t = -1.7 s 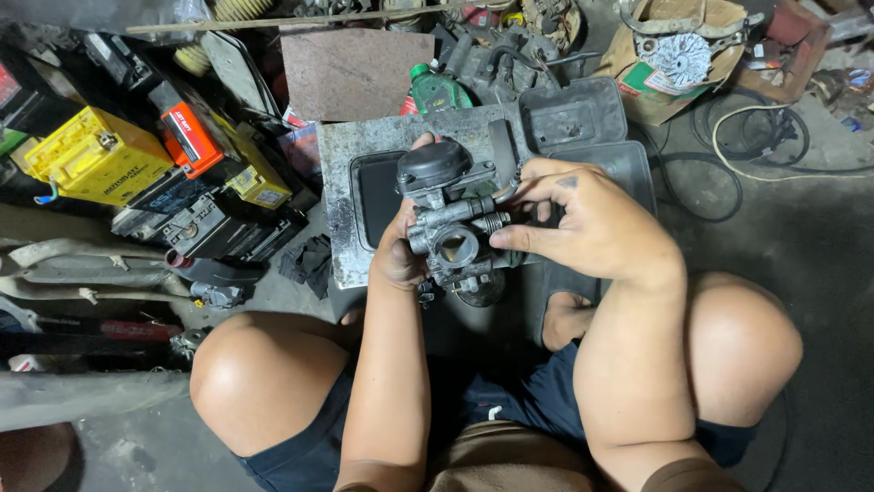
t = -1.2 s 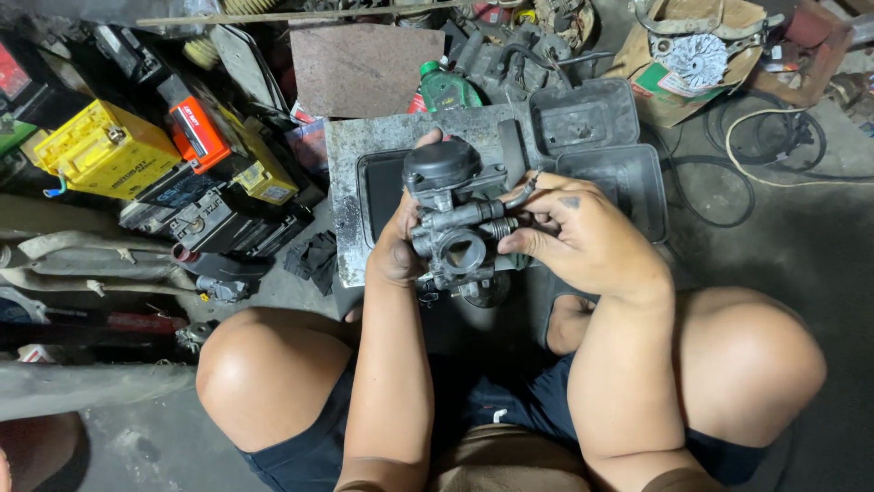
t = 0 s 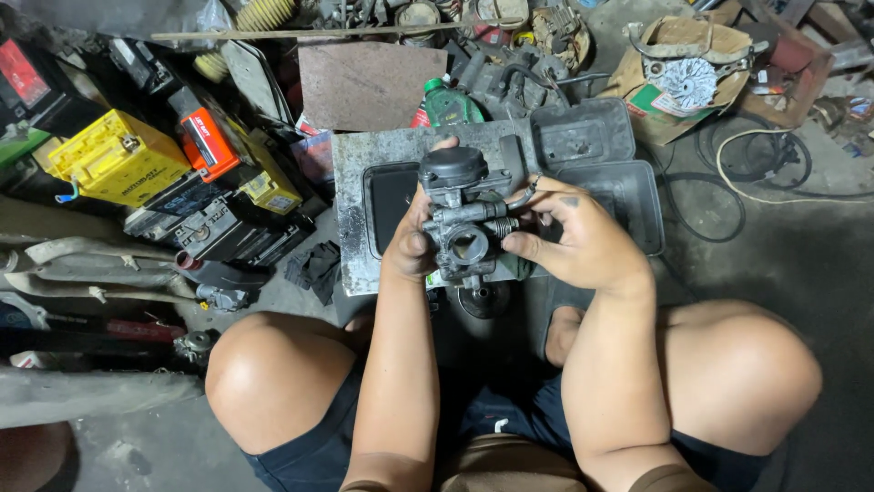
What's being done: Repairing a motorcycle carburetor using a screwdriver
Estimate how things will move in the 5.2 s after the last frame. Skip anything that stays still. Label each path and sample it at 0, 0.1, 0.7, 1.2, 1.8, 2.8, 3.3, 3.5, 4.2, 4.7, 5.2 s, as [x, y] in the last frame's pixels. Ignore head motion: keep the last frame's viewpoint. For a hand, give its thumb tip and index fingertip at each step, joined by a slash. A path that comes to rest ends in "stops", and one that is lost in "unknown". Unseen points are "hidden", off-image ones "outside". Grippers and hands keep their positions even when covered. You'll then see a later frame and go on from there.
metal carburetor with black cap: [464, 219] [465, 219] [457, 213] [447, 216] [444, 220] [436, 226] [441, 227] [436, 225] [425, 222] stops
left hand: [421, 249]/[453, 136] [422, 249]/[455, 138] [393, 253]/[448, 136] [382, 265]/[438, 141] [374, 277]/[441, 138] [382, 277]/[425, 148] [381, 278]/[433, 147] [380, 275]/[433, 144] [365, 271]/[424, 135] [364, 277]/[424, 139] [373, 277]/[415, 144]
right hand: [499, 242]/[502, 222] [499, 242]/[505, 225] [494, 223]/[492, 188] [494, 231]/[489, 198] [491, 234]/[485, 198] [474, 246]/[474, 217] [479, 250]/[477, 223] [477, 240]/[470, 200] [473, 235]/[464, 193] [473, 239]/[463, 199] [466, 244]/[461, 213]

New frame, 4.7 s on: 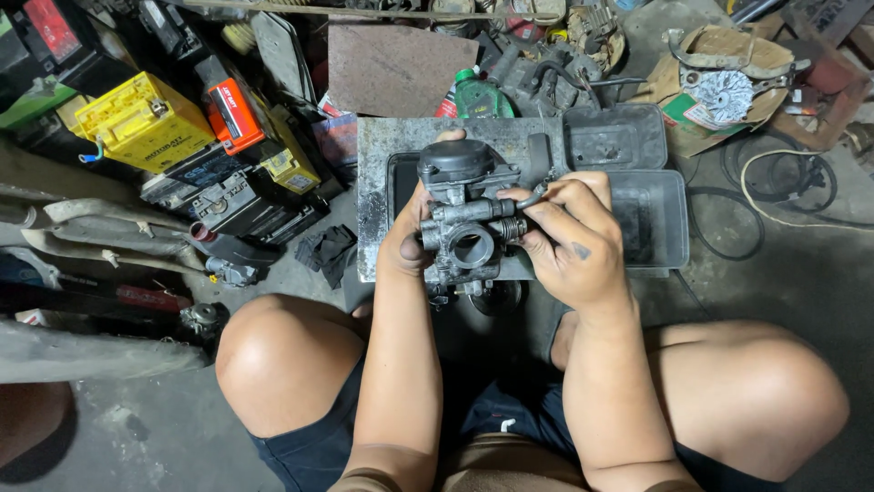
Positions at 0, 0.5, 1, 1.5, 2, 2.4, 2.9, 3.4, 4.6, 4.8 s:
metal carburetor with black cap: [466, 219] [466, 220] [463, 215] [465, 219] [462, 218] [471, 221] [489, 177] [505, 178] [508, 181] [512, 181]
left hand: [399, 266]/[466, 129] [406, 266]/[455, 134] [429, 263]/[460, 136] [448, 257]/[460, 133] [410, 267]/[463, 135] [396, 267]/[456, 139] [462, 219]/[438, 115] [503, 210]/[450, 111] [522, 218]/[457, 119] [527, 208]/[465, 120]
right hand: [515, 237]/[506, 194] [506, 241]/[503, 209] [510, 234]/[505, 194] [502, 242]/[502, 205] [513, 238]/[507, 201] [509, 244]/[518, 221] [546, 190]/[556, 154] [555, 179]/[578, 141] [512, 212]/[557, 143] [517, 206]/[574, 133]

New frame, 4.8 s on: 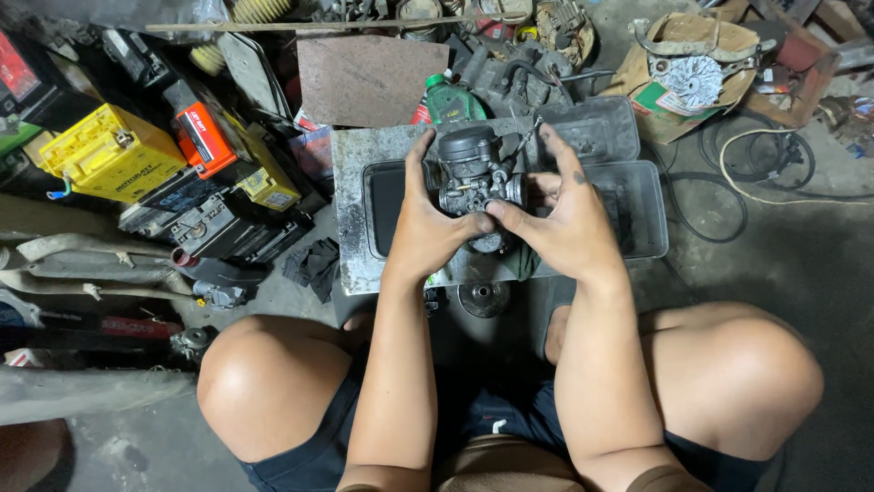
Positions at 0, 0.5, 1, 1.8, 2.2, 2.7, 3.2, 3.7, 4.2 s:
metal carburetor with black cap: [478, 186] [505, 181] [518, 188] [490, 195] [482, 205] [477, 213] stops
left hand: [494, 213]/[428, 129] [420, 184]/[422, 122] [483, 246]/[436, 128] [485, 220]/[455, 141] [470, 231]/[446, 149] [464, 235]/[436, 157] [466, 232]/[437, 144] [455, 232]/[420, 153] [459, 230]/[425, 156]
right hand: [484, 212]/[537, 134] [551, 182]/[565, 113] [583, 166]/[540, 139] [541, 167]/[498, 157] [525, 172]/[481, 165] [517, 179]/[481, 186] [515, 176]/[475, 175] [510, 179]/[481, 183] [516, 175]/[478, 175]

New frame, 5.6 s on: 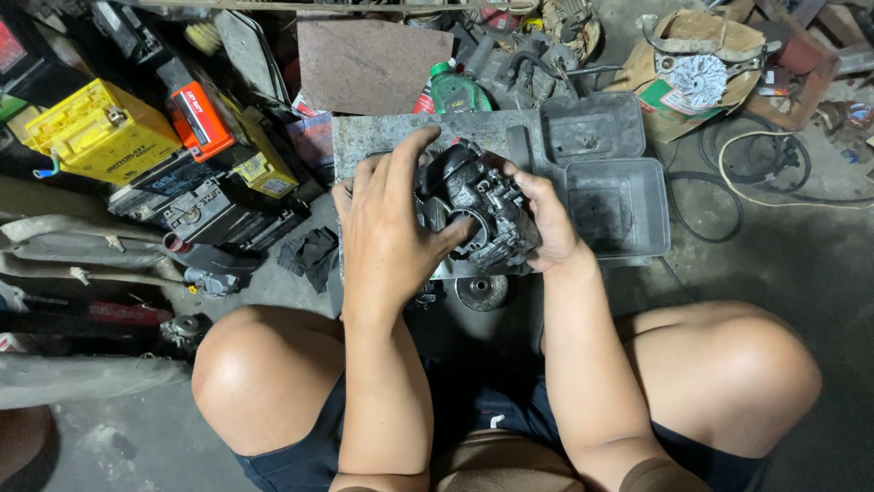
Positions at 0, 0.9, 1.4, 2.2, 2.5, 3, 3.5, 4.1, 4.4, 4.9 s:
metal carburetor with black cap: [481, 205] [484, 206] [501, 201] [490, 208] [486, 210] [484, 212] [486, 214] [478, 216] [489, 217] [497, 214]
left hand: [466, 231]/[434, 135] [468, 228]/[430, 146] [483, 215]/[458, 149] [475, 243]/[453, 139] [470, 243]/[443, 157] [466, 242]/[443, 162] [468, 246]/[449, 146] [463, 245]/[444, 156] [473, 247]/[451, 138] [471, 253]/[464, 149]
right hand: [521, 175]/[500, 169] [522, 177]/[503, 171] [548, 167]/[504, 165] [527, 177]/[485, 156] [523, 181]/[482, 159] [525, 183]/[481, 157] [523, 186]/[477, 153] [518, 187]/[474, 154] [526, 183]/[480, 156] [533, 176]/[491, 160]

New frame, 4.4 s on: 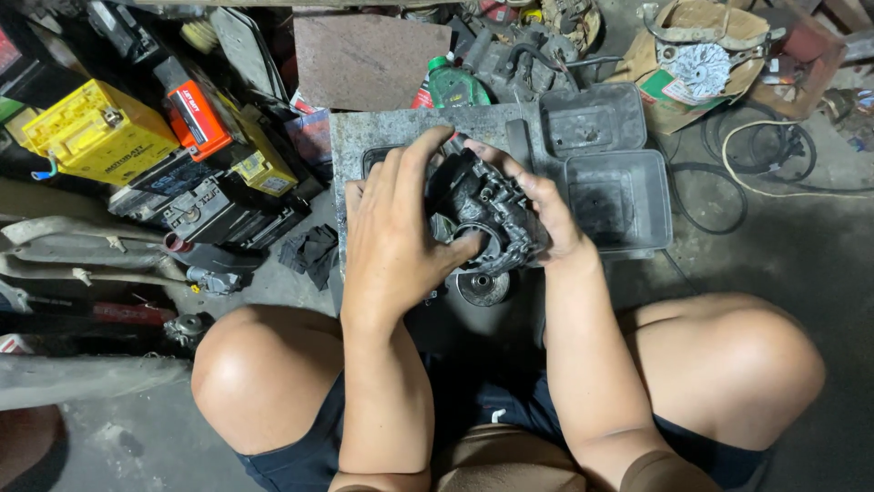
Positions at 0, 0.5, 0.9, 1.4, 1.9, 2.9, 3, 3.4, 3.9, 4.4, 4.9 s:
metal carburetor with black cap: [486, 212] [495, 209] [498, 207] [494, 214] [495, 218] [520, 173] [514, 178] [495, 176] [486, 187] [501, 182] [517, 176]
left hand: [470, 242]/[446, 133] [468, 249]/[458, 144] [483, 222]/[460, 147] [482, 250]/[460, 135] [483, 254]/[464, 142] [441, 136]/[473, 131] [439, 136]/[479, 137] [431, 140]/[497, 153] [431, 188]/[450, 127] [472, 201]/[430, 122] [466, 204]/[435, 121]
right hand: [524, 177]/[477, 150] [531, 170]/[489, 154] [546, 167]/[487, 143] [529, 181]/[484, 153] [528, 181]/[474, 153] [565, 210]/[621, 103] [544, 215]/[613, 102] [500, 234]/[600, 124] [527, 212]/[559, 125] [484, 240]/[544, 117] [494, 230]/[561, 121]

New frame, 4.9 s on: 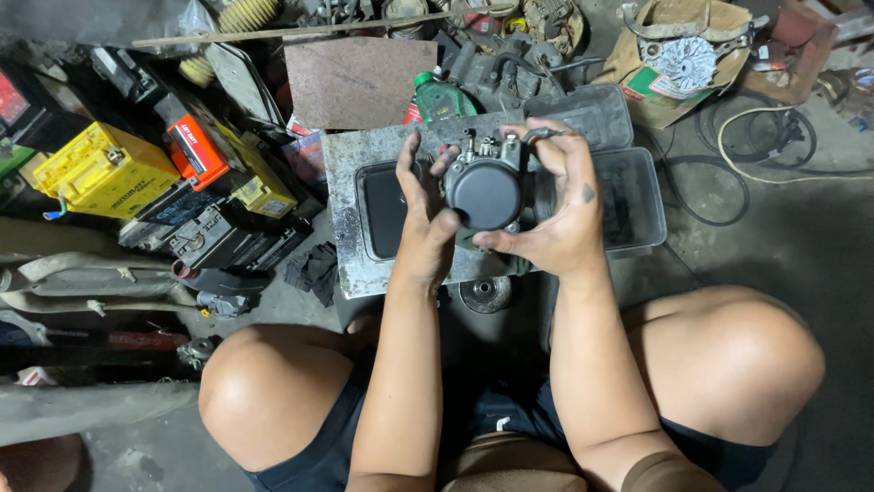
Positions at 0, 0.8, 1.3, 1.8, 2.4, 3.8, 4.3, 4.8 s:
metal carburetor with black cap: [492, 186] [517, 202] [505, 192] [554, 163] [572, 161] [569, 155] [592, 144] [626, 131]
dark green rag: [482, 257] [482, 257] [482, 257] [487, 234] [484, 205] [460, 163] [462, 164] [459, 156]
left hand: [444, 217]/[413, 138] [410, 180]/[439, 146] [430, 170]/[436, 156] [503, 249]/[500, 223] [484, 216]/[473, 194] [477, 209]/[476, 212] [504, 175]/[501, 180] [493, 140]/[501, 135]
right hand: [470, 241]/[527, 131] [581, 192]/[527, 131] [565, 182]/[532, 127] [608, 150]/[596, 112] [624, 139]/[609, 105] [626, 139]/[608, 113] [664, 126]/[636, 103] [721, 130]/[671, 93]

